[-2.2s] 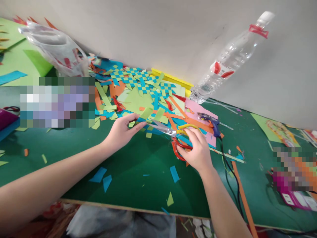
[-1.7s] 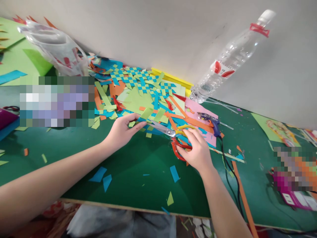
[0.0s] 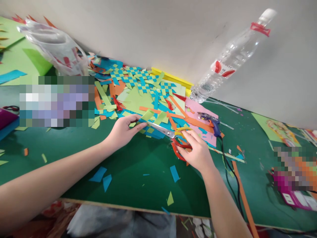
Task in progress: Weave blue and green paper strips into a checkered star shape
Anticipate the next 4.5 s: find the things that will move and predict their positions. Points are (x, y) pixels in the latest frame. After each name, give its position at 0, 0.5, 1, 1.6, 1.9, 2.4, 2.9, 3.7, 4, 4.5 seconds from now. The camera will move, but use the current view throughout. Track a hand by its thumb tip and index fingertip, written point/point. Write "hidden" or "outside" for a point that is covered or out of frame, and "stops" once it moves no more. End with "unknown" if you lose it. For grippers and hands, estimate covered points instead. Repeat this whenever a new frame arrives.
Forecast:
small blue and green woven paper piece: (152, 126) (153, 128) (154, 128) (154, 129) (154, 131) (155, 132) (155, 132) (155, 134) stops
left hand: (146, 124)/(141, 127) (148, 127)/(145, 127) (148, 126)/(145, 127) (149, 128)/(147, 128) (149, 129)/(147, 129) (150, 129)/(148, 130) (150, 131)/(148, 131) (151, 131)/(148, 132) (150, 133)/(150, 132) (150, 133)/(151, 133)
right hand: (180, 144)/(180, 132) (178, 146)/(179, 133) (178, 146)/(178, 132) (177, 148)/(178, 134) (176, 148)/(178, 135) (176, 148)/(178, 135) (176, 148)/(177, 136) stops

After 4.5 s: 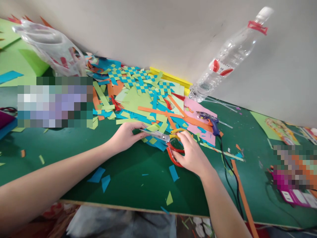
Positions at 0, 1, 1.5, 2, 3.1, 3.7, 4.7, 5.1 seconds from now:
scissors with red and yellow handles: (169, 139) (188, 126) (180, 132) stops
small blue and green woven paper piece: (154, 136) (150, 125) (149, 130) (151, 144) (153, 143) (155, 136) (158, 134) (158, 134)
left hand: (149, 133)/(150, 133) (146, 123)/(141, 128) (147, 124)/(146, 128) (154, 138)/(149, 142) (153, 137)/(147, 141) (151, 133)/(150, 136) (154, 140)/(156, 132) (155, 141)/(156, 133)
right hand: (173, 149)/(174, 136) (186, 136)/(194, 125) (181, 137)/(188, 130) (161, 155)/(157, 143) (178, 139)/(176, 128) (168, 145)/(169, 133) (166, 148)/(168, 140) (167, 147)/(168, 140)

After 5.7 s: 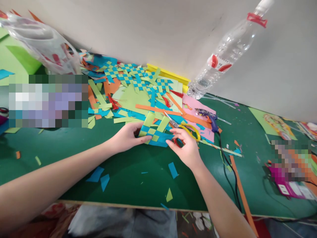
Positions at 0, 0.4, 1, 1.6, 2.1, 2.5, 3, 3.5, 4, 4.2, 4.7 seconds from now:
small blue and green woven paper piece: (154, 131) (153, 131) (153, 130) (153, 129) (152, 129) (149, 135) stops
left hand: (152, 138)/(154, 131) (152, 137)/(153, 131) (151, 136)/(151, 130) (151, 135)/(151, 130) (152, 135)/(152, 129) (154, 142)/(150, 138) (153, 138)/(151, 134) stops
right hand: (168, 141)/(170, 132) (169, 141)/(174, 136) (170, 140)/(175, 142) (171, 140)/(170, 138) (168, 142)/(167, 137) (166, 145)/(164, 140) (165, 148)/(163, 138) (162, 151)/(160, 138) stops

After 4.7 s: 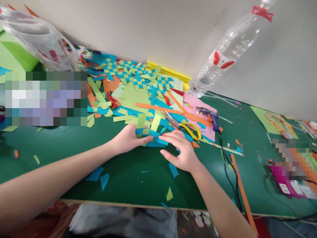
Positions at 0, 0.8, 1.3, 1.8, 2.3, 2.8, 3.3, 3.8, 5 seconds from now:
small blue and green woven paper piece: (149, 134) (149, 133) (149, 133) (146, 129) (143, 124) (145, 125) (146, 129) (150, 130) (149, 131)
left hand: (153, 138)/(152, 134) (153, 137)/(151, 136) (153, 138)/(151, 137) (153, 131)/(149, 133) (146, 121)/(148, 126) (152, 129)/(150, 125) (150, 133)/(148, 131) (153, 135)/(153, 129) (152, 136)/(153, 133)
right hand: (162, 151)/(159, 139) (165, 150)/(161, 140) (166, 150)/(161, 139) (168, 148)/(164, 137) (160, 142)/(151, 129) (160, 142)/(153, 133) (159, 138)/(158, 133) (159, 137)/(158, 136) (160, 135)/(156, 137)

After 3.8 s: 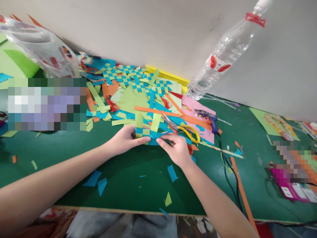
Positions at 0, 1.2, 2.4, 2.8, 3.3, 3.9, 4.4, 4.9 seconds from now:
left hand: (151, 139)/(151, 132) (150, 140)/(151, 136) (151, 139)/(147, 140) stops

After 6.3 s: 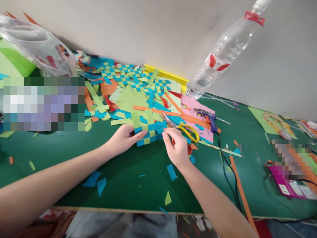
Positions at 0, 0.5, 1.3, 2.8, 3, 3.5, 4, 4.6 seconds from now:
small blue and green woven paper piece: (147, 130) (146, 130) (147, 132) (147, 133) (147, 131) (145, 127) (145, 126) (141, 124)
left hand: (147, 133)/(143, 138) (148, 132)/(141, 140) (147, 135)/(139, 141) (148, 137)/(141, 140) (147, 134)/(141, 139) (146, 131)/(144, 135) (146, 129)/(143, 134) (143, 124)/(141, 130)
right hand: (165, 134)/(161, 135) (165, 135)/(159, 137) (161, 135)/(159, 138) (157, 138)/(158, 141) (163, 135)/(160, 138) (179, 136)/(180, 132) (179, 139)/(184, 128) (180, 137)/(185, 128)

